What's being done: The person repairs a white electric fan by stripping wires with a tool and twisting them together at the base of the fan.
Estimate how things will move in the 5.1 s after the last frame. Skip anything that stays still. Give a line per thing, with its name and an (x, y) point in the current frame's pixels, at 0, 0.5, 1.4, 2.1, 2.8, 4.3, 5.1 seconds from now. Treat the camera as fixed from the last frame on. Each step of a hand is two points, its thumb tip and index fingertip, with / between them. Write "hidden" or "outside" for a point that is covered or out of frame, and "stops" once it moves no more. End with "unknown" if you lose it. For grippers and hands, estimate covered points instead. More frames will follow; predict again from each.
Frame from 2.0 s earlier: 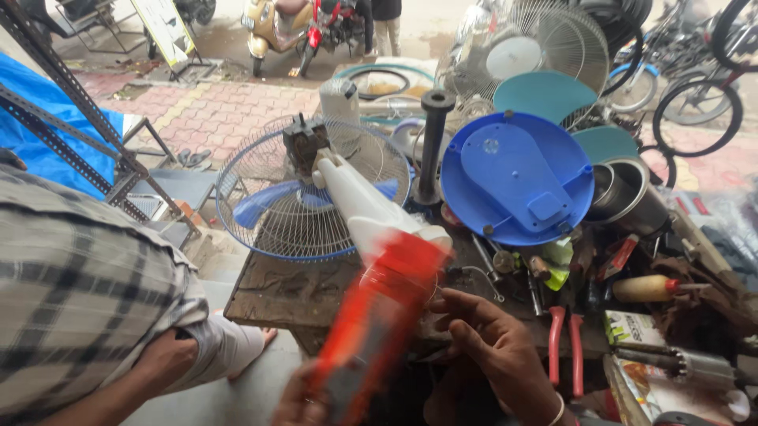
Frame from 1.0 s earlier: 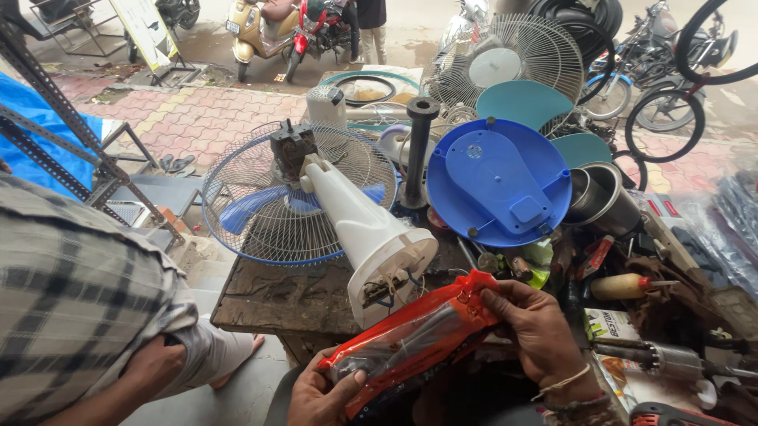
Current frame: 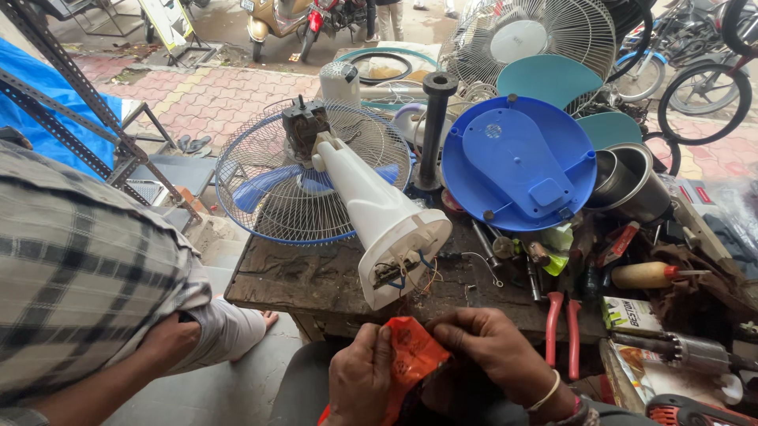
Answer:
red plastic packet: (406, 364) (412, 381) (411, 382) (400, 382) (422, 366) (411, 356) (400, 350)
left hand: (386, 327)/(385, 346) (396, 344)/(394, 355) (400, 340)/(383, 333) (403, 349)/(406, 359) (398, 322)/(410, 324) (393, 350)/(405, 350) (378, 328)/(381, 326)
right hand: (438, 335)/(427, 332) (438, 346)/(423, 350) (419, 361)/(415, 367) (410, 351)/(408, 359) (438, 327)/(436, 320) (443, 321)/(432, 313) (429, 326)/(428, 334)

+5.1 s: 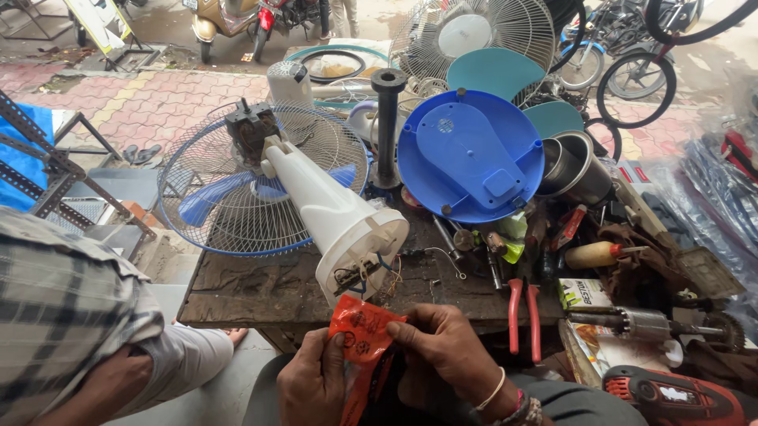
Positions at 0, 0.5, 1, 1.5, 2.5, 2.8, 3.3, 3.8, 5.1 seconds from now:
red plastic packet: (361, 355) (359, 356) (371, 368) (372, 376) (401, 356) (411, 361) (256, 408) (317, 406) (405, 333)
left hand: (338, 335)/(341, 332) (338, 333)/(336, 334) (345, 352)/(341, 354) (351, 362)/(349, 351) (389, 379)/(387, 367) (395, 335)/(391, 330) (399, 313)/(399, 313) (371, 278)/(377, 284) (367, 325)/(371, 320)
right hand: (389, 328)/(389, 335) (398, 332)/(397, 330) (409, 327)/(418, 300) (378, 340)/(383, 300) (435, 289)/(431, 291) (449, 321)/(445, 309) (492, 351)/(492, 328) (488, 379)/(488, 342) (437, 335)/(427, 292)

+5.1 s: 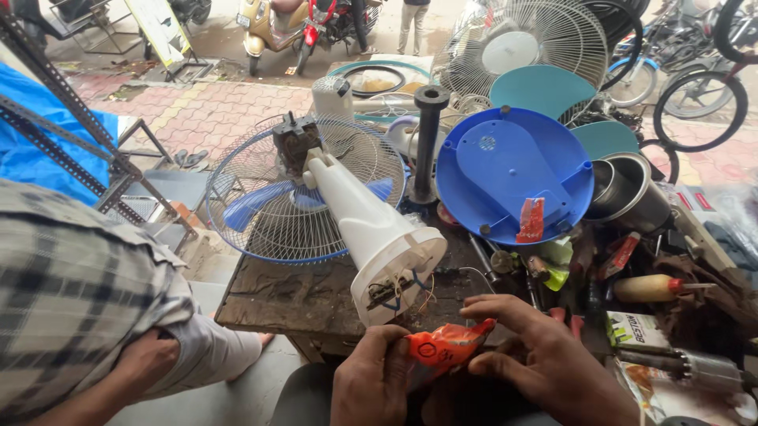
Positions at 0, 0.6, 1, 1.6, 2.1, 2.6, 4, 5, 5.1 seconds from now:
red plastic packet: (441, 353) (424, 355) (434, 388) (415, 378) (414, 361) (449, 363) hidden hidden hidden
grey power cord: hidden hidden hidden hidden (402, 363) (440, 370) (444, 319) (437, 301) (439, 303)
left hand: (401, 341)/(405, 335) (394, 343)/(396, 338) (420, 373)/(417, 371) (375, 410)/(383, 375) (328, 376)/(346, 367) (387, 418)/(399, 392) (426, 337)/(438, 318) (440, 354)/(428, 298) (437, 355)/(429, 301)
right hand: (475, 359)/(466, 312) (454, 382)/(439, 341) (455, 410)/(434, 365) (457, 390)/(444, 358) (479, 329)/(460, 328) (528, 310)/(504, 329) (518, 284)/(487, 265) (448, 323)/(441, 323) (450, 323)/(441, 325)

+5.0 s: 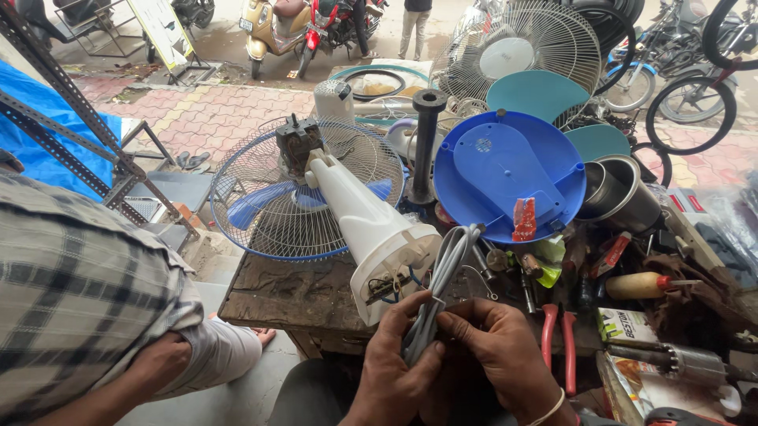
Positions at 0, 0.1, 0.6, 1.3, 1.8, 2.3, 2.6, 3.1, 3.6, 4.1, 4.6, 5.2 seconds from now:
grey power cord: (436, 296) (437, 298) (433, 290) (433, 294) (437, 291) (449, 299) (432, 291) (450, 300) (436, 294) (428, 295) (453, 321) (439, 396)
white twist tie: (437, 301) (437, 303) (436, 299) (439, 301) (448, 303) (447, 303) (438, 297) (450, 307) (438, 297) (435, 298) (470, 291) (487, 259)
left hand: (439, 347)/(427, 294) (436, 349)/(428, 296) (415, 330)/(420, 289) (421, 337)/(431, 290) (422, 334)/(427, 285) (425, 345)/(434, 292) (415, 335)/(417, 283) (426, 346)/(434, 294) (418, 338)/(426, 287) (417, 333)/(415, 286) (417, 370)/(433, 322) (395, 409)/(409, 383)
right hand: (447, 317)/(440, 318) (449, 318)/(440, 320) (468, 306)/(452, 302) (457, 320)/(455, 307) (451, 325)/(456, 298) (466, 304)/(455, 302) (445, 315)/(456, 299) (448, 323)/(444, 320) (450, 313)/(449, 305) (442, 317)/(454, 295) (500, 285)/(506, 281) (518, 274)/(528, 267)

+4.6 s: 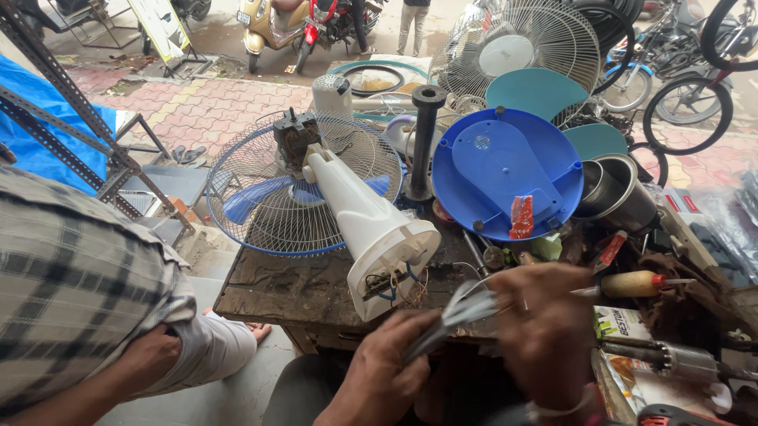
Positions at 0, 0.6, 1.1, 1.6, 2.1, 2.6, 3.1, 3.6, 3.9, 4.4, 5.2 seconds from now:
grey power cord: (450, 317) (435, 392) (454, 318) (459, 298) (448, 314) (471, 393) (475, 376) (438, 340) (426, 249) (402, 263) (445, 317)
white twist tie: (468, 288) (484, 257) (461, 251) stops
left hand: (414, 365)/(431, 318) (391, 404)/(406, 379) (417, 355)/(418, 309) (346, 301)/(359, 275) (167, 315)/(207, 284) (343, 370)/(351, 348) (430, 394)/(421, 359) (423, 367)/(423, 349) (416, 237)/(407, 246) (402, 227)/(393, 232) (437, 292)/(425, 287)
right hand: (497, 282)/(504, 278) (514, 272)/(524, 265) (539, 273)/(488, 283) (533, 293)/(509, 282) (657, 278)/(633, 268) (550, 402)/(529, 300) (515, 393)/(493, 380) (460, 353)/(457, 342) (464, 306)/(460, 288) (467, 310)/(466, 292) (445, 318)/(438, 293)

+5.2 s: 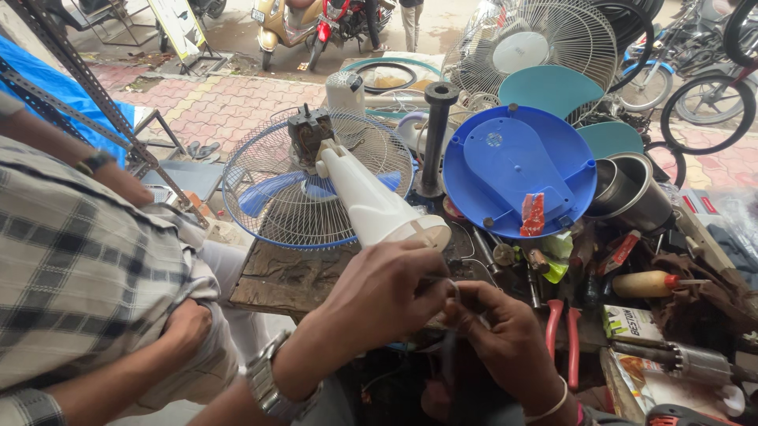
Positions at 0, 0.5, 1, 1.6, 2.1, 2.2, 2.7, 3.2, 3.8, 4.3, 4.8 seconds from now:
grey power cord: (450, 310) (403, 364) (430, 360) (412, 333) (428, 365) (418, 356) (459, 346) (461, 358) (399, 248) (419, 251) (428, 244)
left hand: (442, 285)/(431, 280) (402, 325)/(399, 321) (430, 367)/(433, 360) (413, 337)/(402, 321) (410, 355)/(427, 341) (410, 345)/(422, 333) (441, 364)/(445, 341) (455, 385)/(436, 390) (390, 266)/(383, 241) (410, 232)/(417, 230) (422, 230)/(418, 221)
right hand: (451, 311)/(443, 287) (437, 395)/(424, 381) (448, 350)/(437, 335) (432, 339)/(440, 301) (442, 372)/(432, 321) (428, 374)/(423, 321) (474, 309)/(460, 305) (521, 274)/(501, 287) (502, 287)/(488, 290) (436, 320)/(438, 316) (421, 315)/(422, 311)

